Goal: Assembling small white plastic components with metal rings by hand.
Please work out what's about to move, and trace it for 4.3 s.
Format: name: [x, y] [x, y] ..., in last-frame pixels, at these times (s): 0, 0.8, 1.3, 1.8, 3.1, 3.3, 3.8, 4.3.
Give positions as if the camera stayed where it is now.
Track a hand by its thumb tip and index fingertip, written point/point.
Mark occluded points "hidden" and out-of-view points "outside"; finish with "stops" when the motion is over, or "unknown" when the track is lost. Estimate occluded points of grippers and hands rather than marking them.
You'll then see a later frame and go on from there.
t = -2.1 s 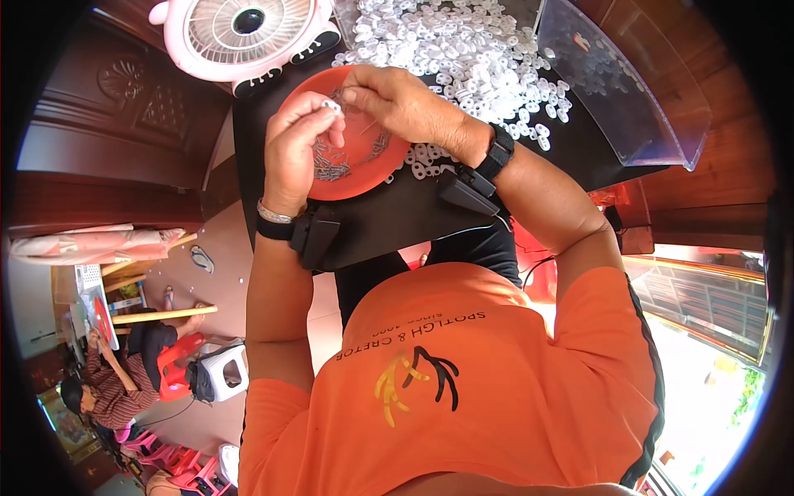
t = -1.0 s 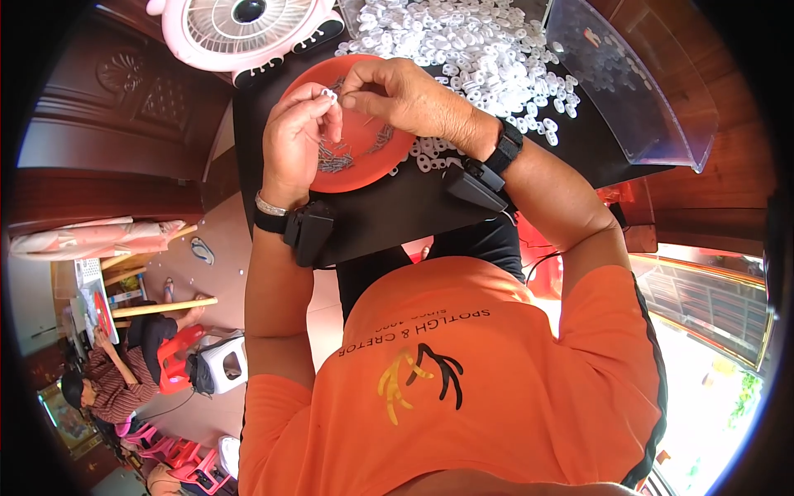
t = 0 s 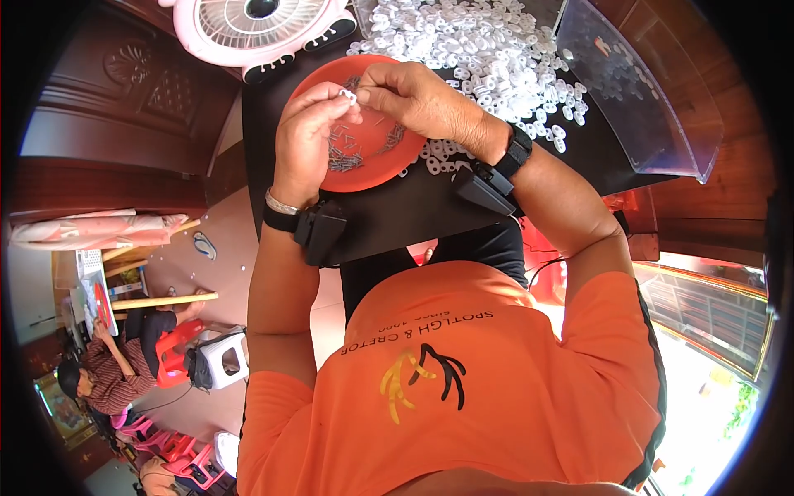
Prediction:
small white plastic piece: [349, 95] [355, 95] [357, 96] [355, 96] [355, 97] [355, 96] [331, 88] [346, 90]
small metal pin: hidden hidden hidden hidden hidden [359, 91] [334, 80] [349, 82]
left hand: [340, 98]/[354, 103] [356, 98]/[358, 112] [356, 98]/[358, 112] [355, 98]/[358, 112] [357, 101]/[361, 116] [358, 100]/[362, 114] [329, 90]/[337, 105] [340, 91]/[348, 106]
right hand: [363, 98]/[365, 105] [365, 85]/[365, 90] [365, 87]/[363, 91] [365, 85]/[364, 91] [366, 90]/[363, 94] [367, 89]/[365, 92] [435, 59]/[434, 57] [420, 61]/[417, 51]

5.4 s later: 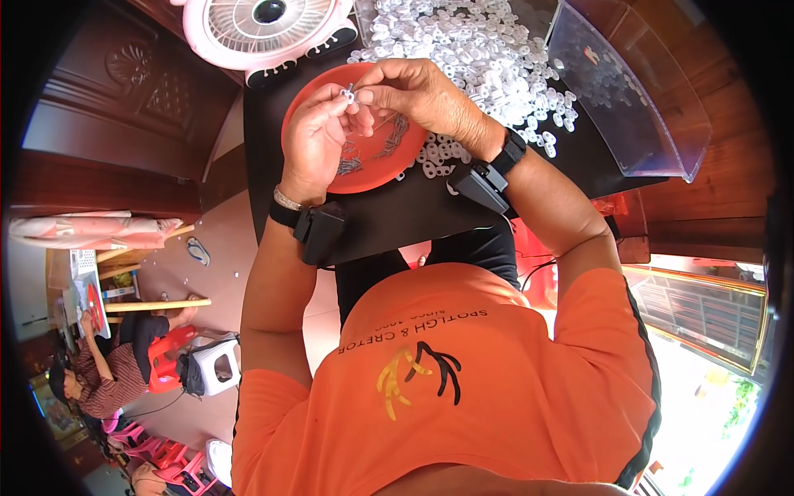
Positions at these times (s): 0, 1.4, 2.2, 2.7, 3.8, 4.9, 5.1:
small white plastic piece: [346, 94] [357, 102] [354, 103] [357, 107] [353, 101] hidden hidden
left hand: [339, 96]/[351, 106] [355, 103]/[359, 118] [347, 102]/[364, 106] [343, 101]/[360, 114] [339, 93]/[355, 107] [284, 116]/[301, 92] [226, 468]/[189, 445]
right hand: [364, 96]/[356, 101] [369, 93]/[358, 88] [359, 120]/[353, 93] [358, 119]/[353, 97] [353, 119]/[361, 97] [468, 23]/outside unknown

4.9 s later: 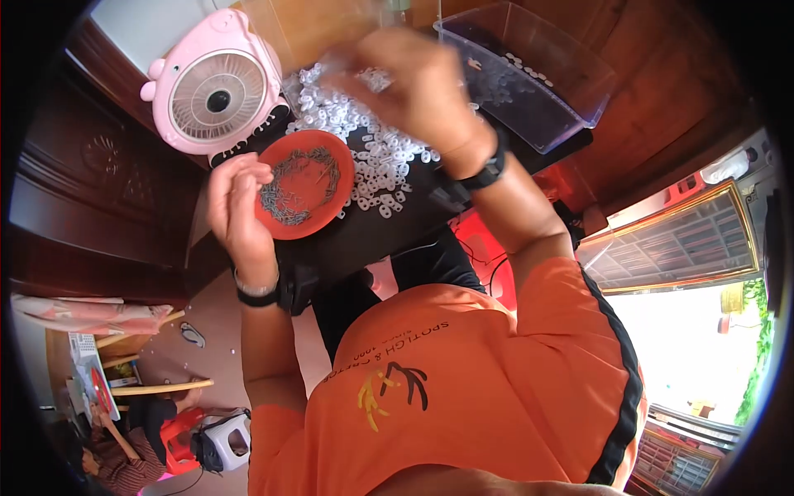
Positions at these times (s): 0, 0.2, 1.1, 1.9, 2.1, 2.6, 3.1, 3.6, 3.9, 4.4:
left hand: [239, 180]/[248, 160] [203, 408]/[174, 362] [233, 263]/[244, 260] [250, 268]/[243, 269] [254, 268]/[249, 269] [261, 268]/[259, 269] [290, 260]/[294, 259] [303, 259]/[323, 258] [294, 253]/[305, 259] [297, 255]/[305, 260]
right hand: [340, 81]/[344, 56] outside [401, 178]/[405, 171] [399, 179]/[402, 177] [405, 176]/[403, 173] [402, 173]/[408, 168] [361, 191]/[359, 189] [311, 260]/[314, 260] [310, 223]/[308, 217] [308, 202]/[308, 194]

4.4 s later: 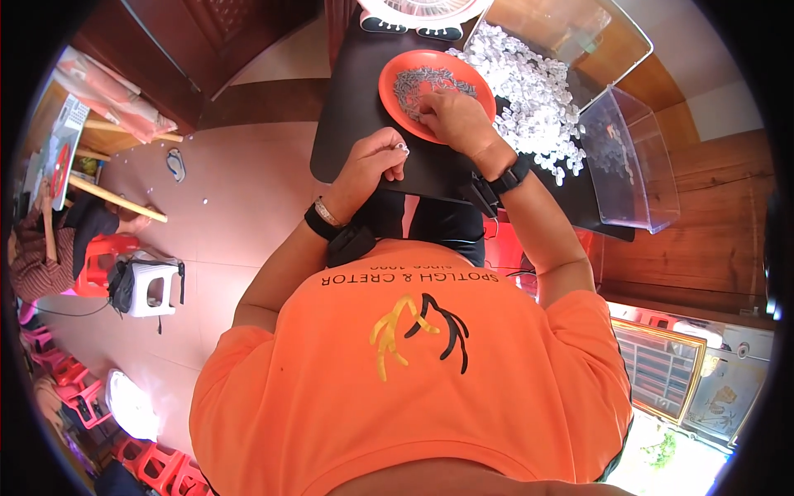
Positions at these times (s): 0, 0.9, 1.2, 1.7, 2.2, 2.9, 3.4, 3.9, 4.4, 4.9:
small white plastic piece: [403, 148] [414, 131] [414, 140] [417, 154] [415, 157] [413, 161] [389, 154] [394, 159] [423, 159] [415, 155]
small metal pin: hidden hidden hidden [427, 149] [427, 154] [406, 150] [393, 148] [399, 154] [431, 155] [420, 152]
white oval plastic piece: hidden hidden hidden hidden hidden hidden hidden [494, 155] [445, 150] [428, 159]
left hand: [401, 150]/[402, 159] [411, 131]/[414, 142] [410, 143]/[413, 153] [415, 155]/[414, 166] unknown
right hand: [425, 117]/[428, 112] [432, 115]/[426, 123] [438, 123]/[431, 134] [435, 137]/[431, 151] [430, 144]/[428, 158] [424, 158]/[426, 164] [503, 165]/[509, 164] [494, 154]/[499, 151] [453, 150]/[448, 141] [436, 168]/[430, 154]

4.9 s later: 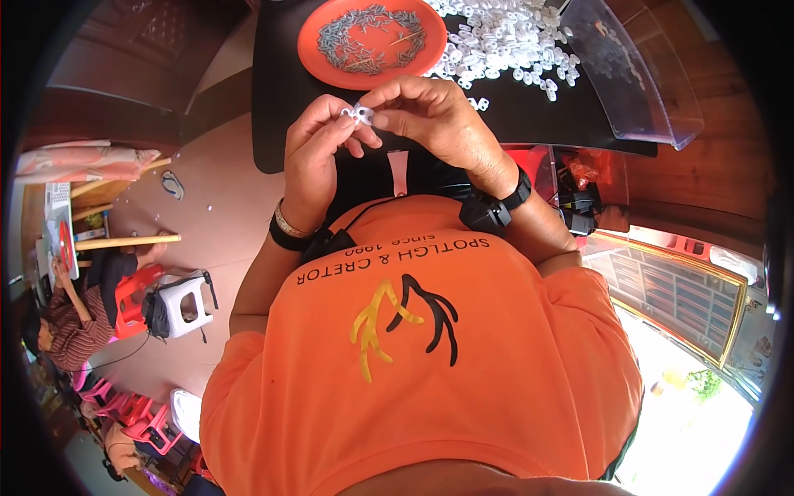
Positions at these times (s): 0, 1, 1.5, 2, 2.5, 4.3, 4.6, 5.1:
small white plastic piece: [350, 114] [352, 107] [254, 108] [262, 114] [309, 111] [351, 120] [352, 117] [358, 117]
small metal pin: [355, 108] [280, 100] [252, 99] [261, 106] [312, 101] hidden hidden hidden
white oval plastic piece: [365, 114] [357, 106] [310, 92] [322, 96] [334, 100] [357, 109] [355, 112] [361, 112]
left hand: [347, 114]/[358, 123] [346, 104]/[356, 112] [245, 114]/[254, 106] [256, 118]/[265, 112] [299, 114]/[316, 119] [348, 122]/[349, 138] [348, 123]/[353, 136] [349, 112]/[363, 125]
right hand: [379, 121]/[366, 107] [369, 100]/[361, 97] [384, 98]/[375, 90] [319, 93]/[319, 89] [337, 95]/[328, 88] [369, 110]/[359, 103] [366, 121]/[356, 106] [365, 132]/[356, 105]

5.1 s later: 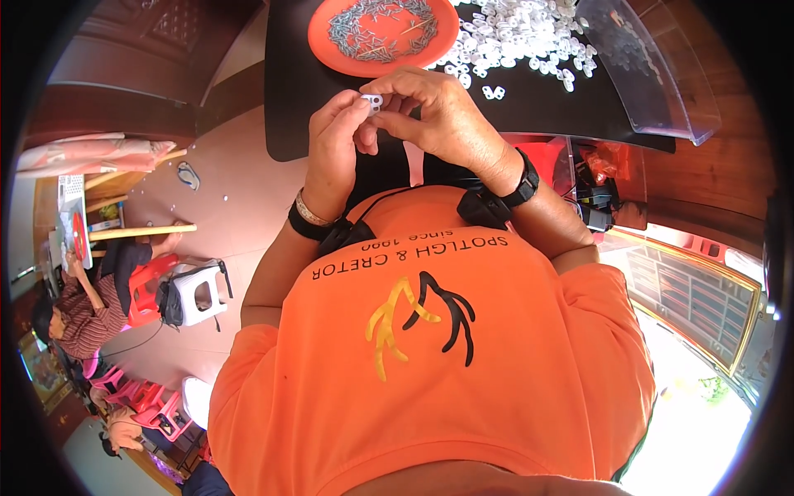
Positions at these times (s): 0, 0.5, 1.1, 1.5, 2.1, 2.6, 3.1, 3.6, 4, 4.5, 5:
small white plastic piece: hidden hidden [498, 93] [498, 93] [498, 93] [498, 93] [488, 81] [422, 70] [375, 99] [361, 102] [353, 104]
left hand: [361, 100]/[376, 114] [353, 103]/[375, 114] [358, 108]/[378, 125] [338, 105]/[363, 113] [346, 113]/[366, 122] [348, 113]/[367, 124] [353, 112]/[372, 123] [371, 100]/[389, 110] [373, 100]/[384, 112] [361, 102]/[377, 116] [353, 102]/[362, 112]
right hand: [377, 120]/[368, 93] [371, 121]/[374, 103] [373, 125]/[376, 113] [541, 6]/outside [622, 14]/[624, 5] [521, 12]/[519, 3] [490, 88]/[491, 80] [435, 67]/[430, 69] [390, 97]/[390, 96] [382, 109]/[377, 102] [375, 65]/[371, 59]

